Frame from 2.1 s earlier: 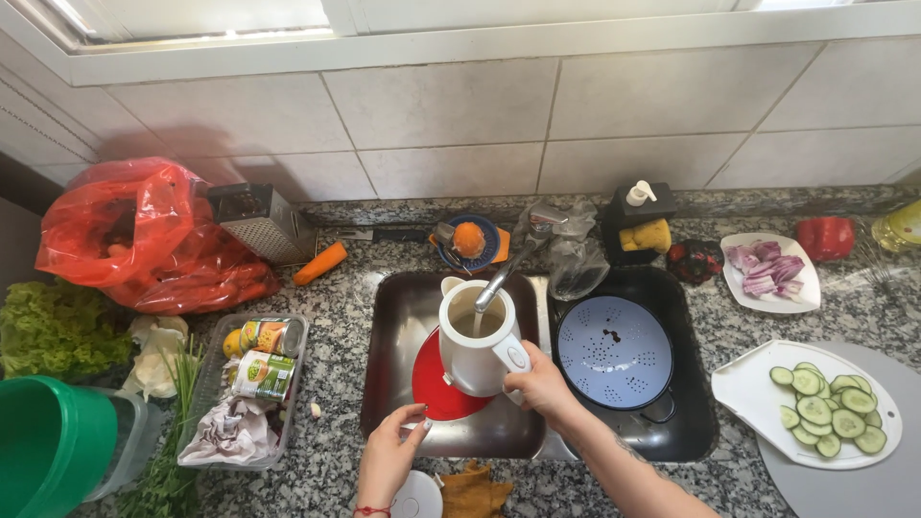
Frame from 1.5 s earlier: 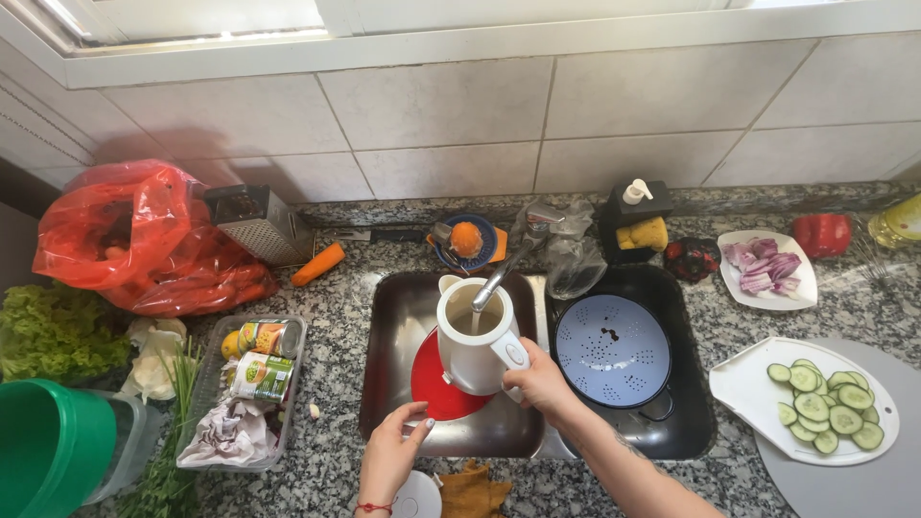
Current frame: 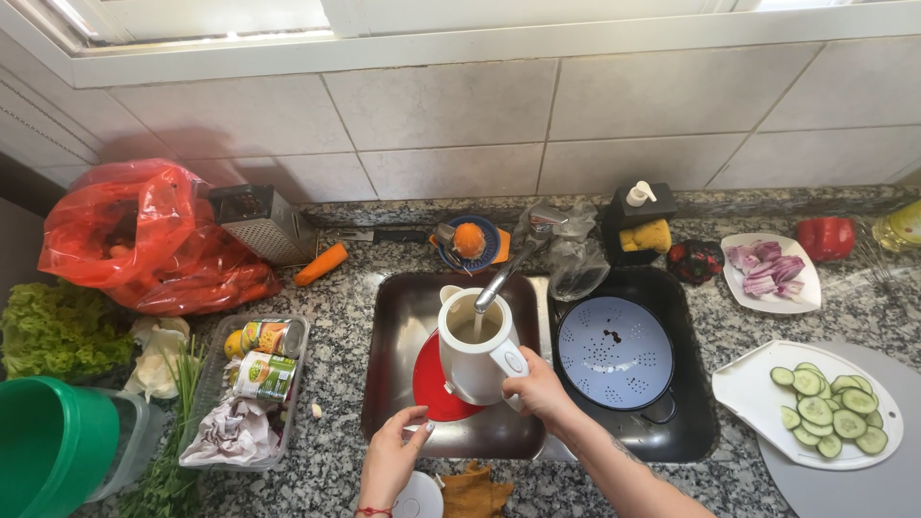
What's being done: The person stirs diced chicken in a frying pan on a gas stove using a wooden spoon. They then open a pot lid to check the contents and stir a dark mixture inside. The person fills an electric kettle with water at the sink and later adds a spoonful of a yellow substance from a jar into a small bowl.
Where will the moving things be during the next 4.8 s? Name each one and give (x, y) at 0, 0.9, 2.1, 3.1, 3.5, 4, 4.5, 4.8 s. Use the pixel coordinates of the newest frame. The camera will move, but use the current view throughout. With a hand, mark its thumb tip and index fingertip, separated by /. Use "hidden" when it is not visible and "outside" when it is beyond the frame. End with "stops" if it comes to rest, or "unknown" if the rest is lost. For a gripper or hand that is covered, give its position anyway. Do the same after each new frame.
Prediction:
white electric kettle: (479, 350) (490, 382) (468, 336) (473, 395) (589, 423) outside outside outside
round white kettle lid: (417, 498) hidden hidden (420, 516) (446, 486) outside outside outside
left hand: (427, 428)/(429, 413) (525, 290)/(529, 274) (556, 262)/(565, 216) outside/(417, 468) (458, 517)/(444, 435) outside outside outside
right hand: (507, 393)/(500, 363) (511, 401)/(505, 380) (506, 386)/(499, 358) (522, 450)/(510, 419) outside/(651, 497) outside outside outside

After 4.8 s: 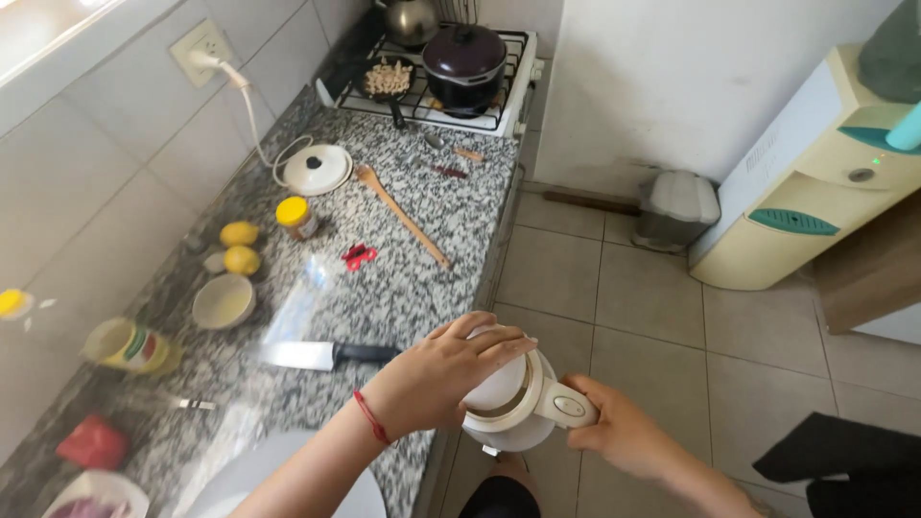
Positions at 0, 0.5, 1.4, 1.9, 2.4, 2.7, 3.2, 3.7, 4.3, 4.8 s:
white electric kettle: (515, 403) (475, 227) (348, 125) (308, 145) stops
round white kettle lid: (495, 377) (441, 179) (324, 87) (281, 107) stops
left hand: (461, 395)/(531, 338) (426, 218)/(459, 145) (327, 57)/(277, 15) (392, 230)/(372, 238) (399, 210)/(387, 215) (412, 203)/(408, 204) (423, 250)/(386, 241) (445, 440)/(422, 436) (280, 295)/(208, 310) (270, 292)/(187, 292)
right hand: (572, 437)/(553, 407) (519, 222)/(496, 206) (394, 86)/(376, 83) (342, 105)/(322, 105) (331, 88)/(304, 72) (328, 93)/(307, 77) (375, 183)/(347, 210) (418, 274)/(400, 274) (410, 211)/(405, 215) (447, 172)/(443, 163)

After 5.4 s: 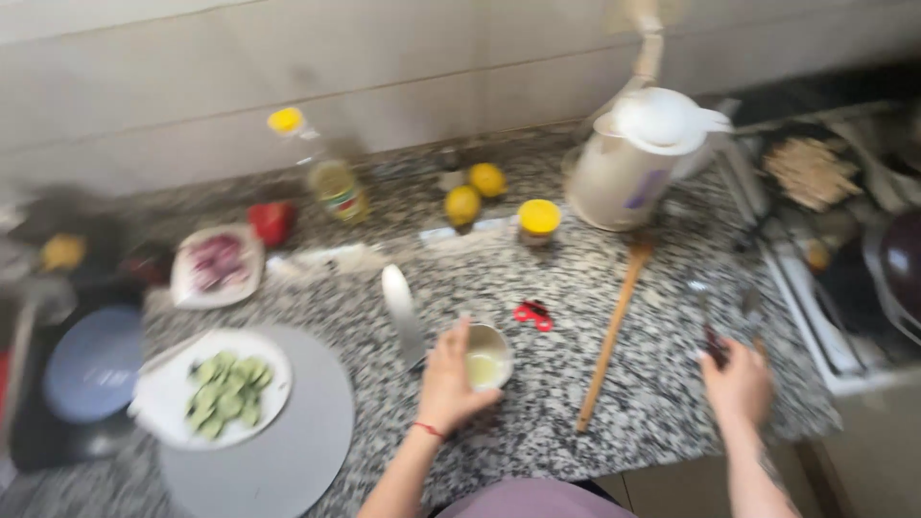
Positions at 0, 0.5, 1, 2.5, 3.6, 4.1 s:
small bowl of pale juice: (482, 360) (482, 384) (488, 379) stops
glass jar of yellow condiment: (538, 226) (538, 226) (538, 226) (538, 226) (536, 223) (489, 323)
yellow jar lid: (540, 216) (540, 216) (540, 216) (540, 216) (535, 215) (498, 308)
fork with dark handle: hidden hidden hidden hidden (523, 170) (504, 297)
white cutlery drawer: hidden hidden (680, 445) outside hidden hidden
left hand: (496, 390)/(464, 316) (501, 433)/(459, 348) (551, 481)/(527, 430) outside (563, 452)/(556, 440) (526, 351)/(459, 287)

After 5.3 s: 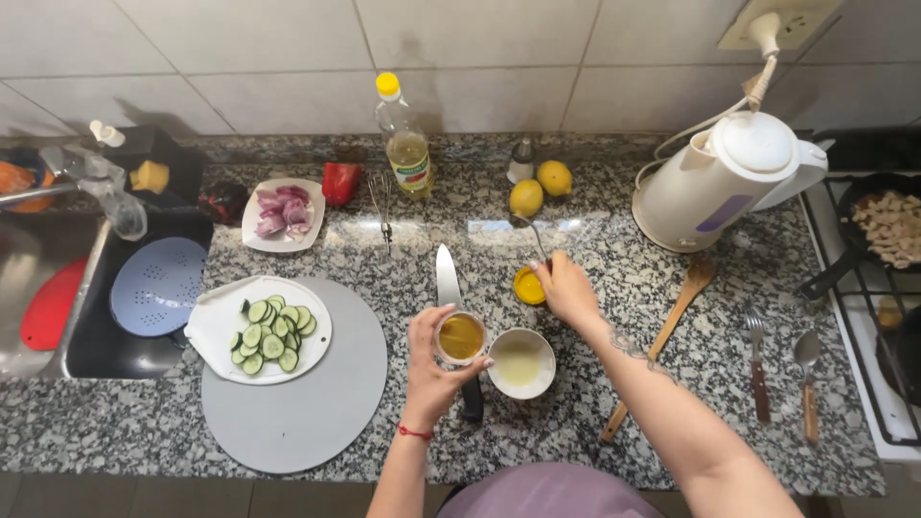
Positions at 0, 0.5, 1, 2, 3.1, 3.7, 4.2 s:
glass jar of yellow condiment: (460, 338) (486, 355) (502, 360) (499, 357) (485, 346) (487, 340) (485, 335)
fork with dark handle: (535, 239) (555, 360) (547, 372) (562, 362) (542, 379) (557, 382) (556, 373)
left hand: (491, 361)/(454, 308) (509, 376)/(483, 323) (519, 380)/(497, 329) (527, 393)/(493, 323) (496, 388)/(486, 308) (498, 382)/(484, 305) (502, 374)/(484, 294)
right hand: (536, 265)/(550, 273) (593, 367)/(570, 353) (580, 376)/(565, 374) (585, 365)/(581, 350) (561, 397)/(561, 379) (552, 405)/(558, 377) (557, 411)/(568, 379)

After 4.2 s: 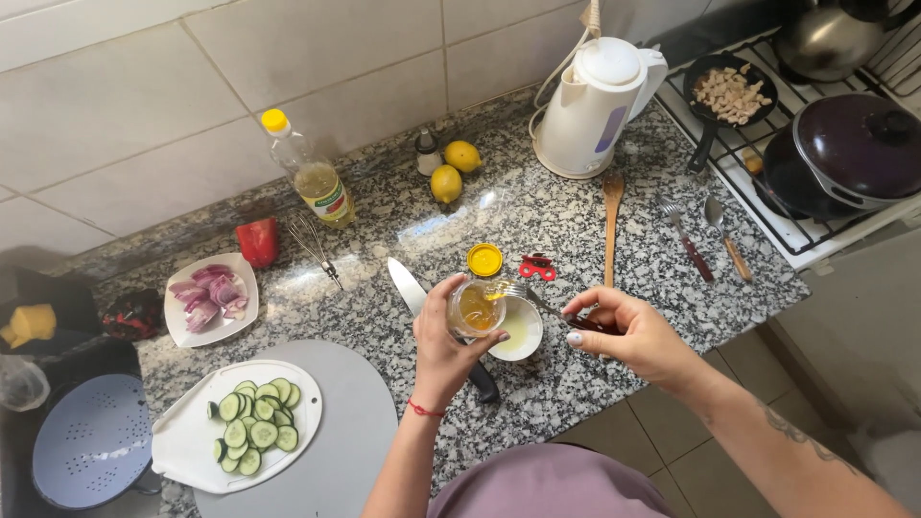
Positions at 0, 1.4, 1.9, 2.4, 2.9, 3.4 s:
glass jar of yellow condiment: (476, 309) (435, 275) stops
fork with dark handle: (554, 309) (540, 317) (538, 317) (530, 325) (552, 325) (572, 330)
left hand: (507, 335)/(460, 273) (482, 348)/(461, 279) (515, 368)/(481, 289) (512, 367)/(476, 290) (524, 364)/(496, 288) (524, 358)/(497, 288)
right hand: (571, 340)/(565, 311) (567, 330)/(560, 326) (569, 331)/(556, 325) (549, 335)/(544, 331) (577, 335)/(563, 328) (607, 340)/(585, 338)

